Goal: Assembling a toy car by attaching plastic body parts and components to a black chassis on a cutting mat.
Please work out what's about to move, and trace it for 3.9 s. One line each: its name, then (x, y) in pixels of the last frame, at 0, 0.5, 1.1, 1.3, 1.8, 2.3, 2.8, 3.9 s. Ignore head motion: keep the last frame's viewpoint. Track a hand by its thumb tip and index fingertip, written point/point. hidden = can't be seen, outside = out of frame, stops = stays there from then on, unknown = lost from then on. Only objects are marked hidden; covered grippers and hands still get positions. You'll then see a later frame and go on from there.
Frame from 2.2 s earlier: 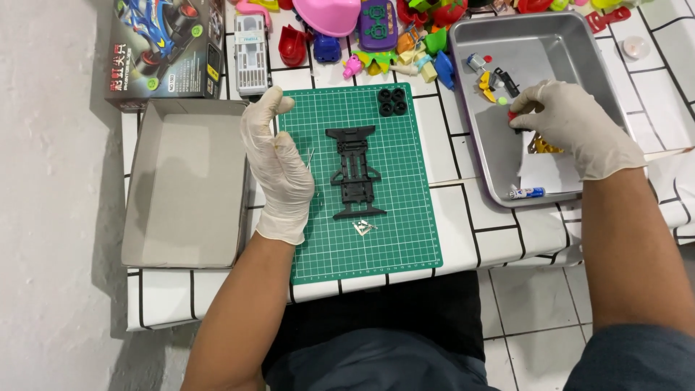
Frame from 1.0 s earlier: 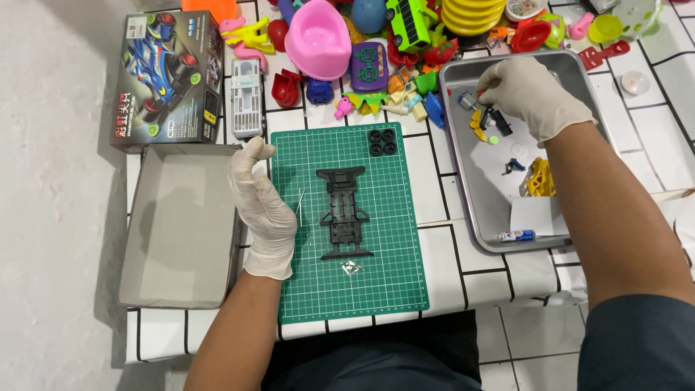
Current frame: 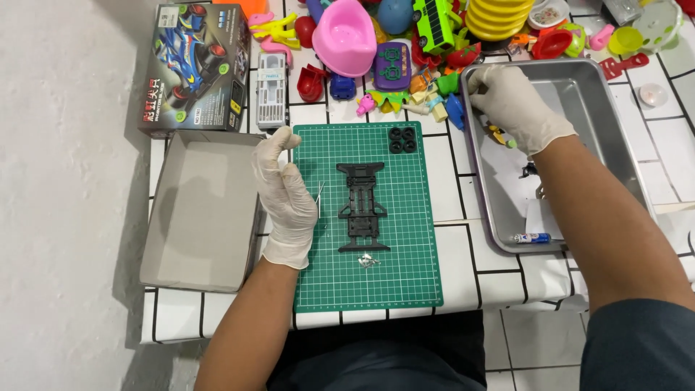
small red plastic rollers: hidden hidden (344, 158) (306, 181) (303, 189) stops
left hand: (286, 167)/(284, 133) (279, 170)/(274, 135) (250, 181)/(244, 130) (244, 168)/(248, 127) (251, 153)/(269, 123) (253, 149)/(271, 121) (262, 150)/(281, 125) (259, 151)/(282, 124)
right hand: (480, 99)/(469, 105) (474, 100)/(469, 98) (344, 173)/(341, 157) (308, 192)/(304, 185) (299, 185)/(295, 186) (312, 181)/(304, 182) (439, 109)/(432, 106) (500, 107)/(496, 111)

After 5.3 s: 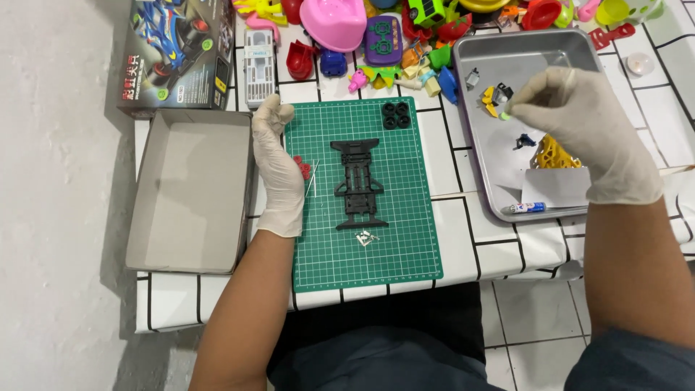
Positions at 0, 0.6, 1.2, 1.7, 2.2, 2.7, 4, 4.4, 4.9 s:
sticker sheet with white backing: (557, 188) (557, 188) (557, 188) (550, 189) (572, 116) (510, 138) stops
yellow car body shell: (554, 155) (554, 155) (554, 155) (554, 155) (554, 155) (560, 159) (395, 176) (401, 179) (401, 179)
right hand: (509, 111)/(511, 108) (343, 230)/(340, 227) (347, 196)/(339, 193) (553, 181)/(548, 177) (589, 112)/(585, 104) (532, 183)/(572, 170) (382, 202)/(407, 174) (425, 180)/(437, 162) (554, 173)/(541, 169)

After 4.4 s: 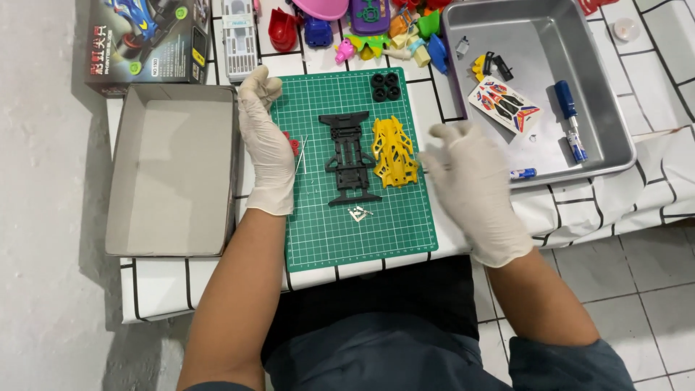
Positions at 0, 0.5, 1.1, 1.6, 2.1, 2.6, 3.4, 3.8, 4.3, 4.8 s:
small yellow spoiler piece: (479, 66) (479, 66) (479, 66) (479, 66) (479, 66) (479, 66) (471, 70) (419, 177) (408, 174) (401, 180)
left hand: (245, 93)/(265, 71) (247, 90)/(268, 71) (247, 93)/(269, 72) (240, 93)/(262, 72) (243, 92)/(262, 71) (250, 91)/(270, 71) (297, 102)/(290, 67) (406, 179)/(400, 169) (395, 164)/(395, 147) (401, 176)/(400, 157)
right hand: (419, 151)/(430, 133) (547, 139)/(534, 136) (550, 138)/(541, 138) (314, 186)/(320, 188) (333, 155)/(329, 158) (504, 73)/(493, 68) (479, 78)/(476, 78) (420, 173)/(412, 175) (416, 172)/(419, 173) (407, 173)/(409, 189)

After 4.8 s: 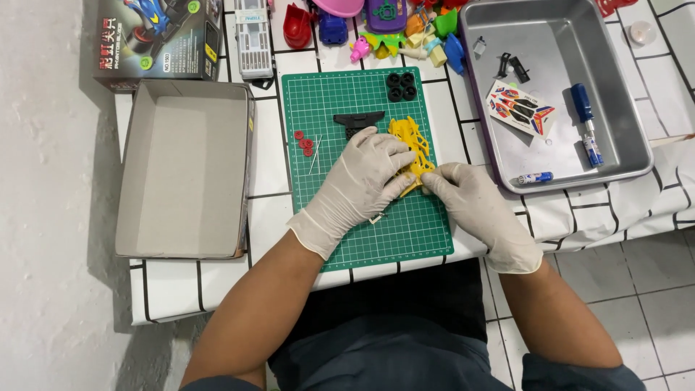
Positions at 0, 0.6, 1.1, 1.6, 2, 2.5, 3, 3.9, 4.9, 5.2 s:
yellow car body shell: (410, 152) (411, 149) (425, 134) (420, 116) (375, 100) (371, 110) (361, 92) (378, 104) (390, 113) (390, 114)
small yellow spoiler piece: (415, 182) (418, 177) (421, 173) (412, 165) (381, 129) (379, 128) (387, 136) stops
left hand: (415, 179)/(414, 160) (415, 180)/(413, 161) (419, 178)/(424, 150) (415, 184)/(384, 107) (370, 135)/(340, 94) (367, 126)/(356, 114) (352, 115)/(345, 102) (360, 122)/(355, 106) (382, 127)/(369, 106) (384, 132)/(369, 107)
right hand: (421, 176)/(422, 192) (424, 175)/(442, 154) (420, 177)/(439, 153) (420, 155)/(441, 120) (385, 125)/(400, 86) (376, 132)/(394, 83) (389, 137)/(395, 121) (382, 132)/(387, 122) (393, 132)/(394, 104) (394, 140)/(397, 110)

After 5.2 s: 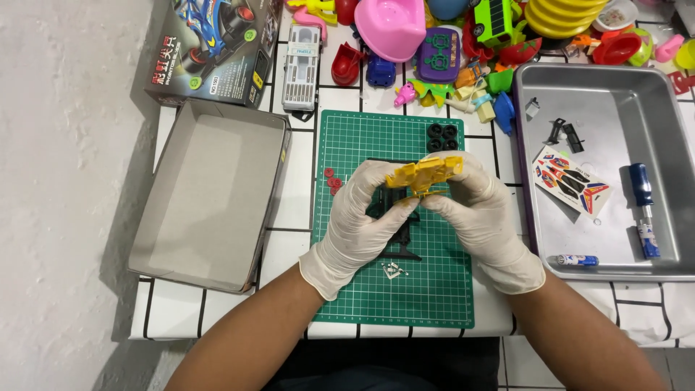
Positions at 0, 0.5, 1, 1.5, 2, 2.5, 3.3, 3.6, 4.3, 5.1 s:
yellow car body shell: (425, 174) (430, 171) (422, 164) (433, 154) (449, 168) (453, 201) (443, 203) stops
small yellow spoiler piece: (419, 192) (421, 192) (419, 191) (431, 207) (441, 223) (461, 236) (447, 238) stops
left hand: (416, 196)/(405, 170) (417, 197)/(405, 171) (412, 197)/(399, 164) (417, 206)/(396, 152) (439, 229)/(418, 161) (346, 175)/(338, 125) (331, 163)/(332, 123) (332, 161)/(335, 123) (312, 162)/(325, 124) (312, 183)/(329, 128)
right hand: (424, 201)/(433, 171) (422, 199)/(433, 176) (420, 196)/(431, 171) (451, 182)/(477, 124) (465, 165)/(491, 111) (460, 204)/(468, 177) (451, 201)/(457, 176) (452, 200)/(453, 176) (448, 199)/(453, 177) (473, 156)/(483, 149)

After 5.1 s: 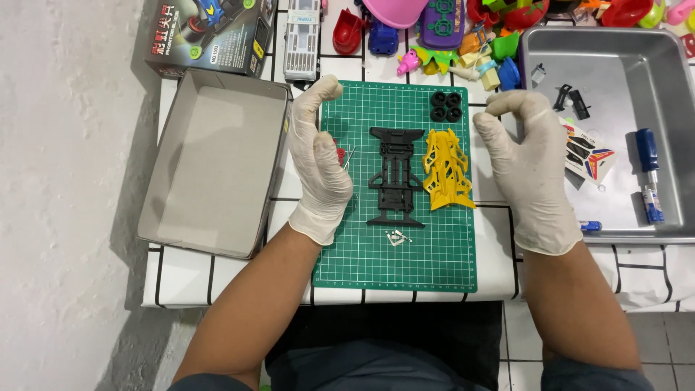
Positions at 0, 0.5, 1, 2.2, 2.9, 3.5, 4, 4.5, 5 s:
left hand: (318, 135)/(334, 83) (358, 167)/(318, 68) (406, 158)/(393, 112) (516, 358)/(509, 335) (504, 334)/(515, 339) (515, 351)/(523, 351) (479, 325)/(487, 337) (491, 332)/(518, 348) (481, 288)/(493, 313)
right hand: (479, 115)/(489, 108) (456, 138)/(527, 61) (627, 123)/(531, 44) outside/(595, 108) outside/(645, 103) (666, 189)/(642, 112) outside/(640, 97) outside (689, 233)/(579, 119)

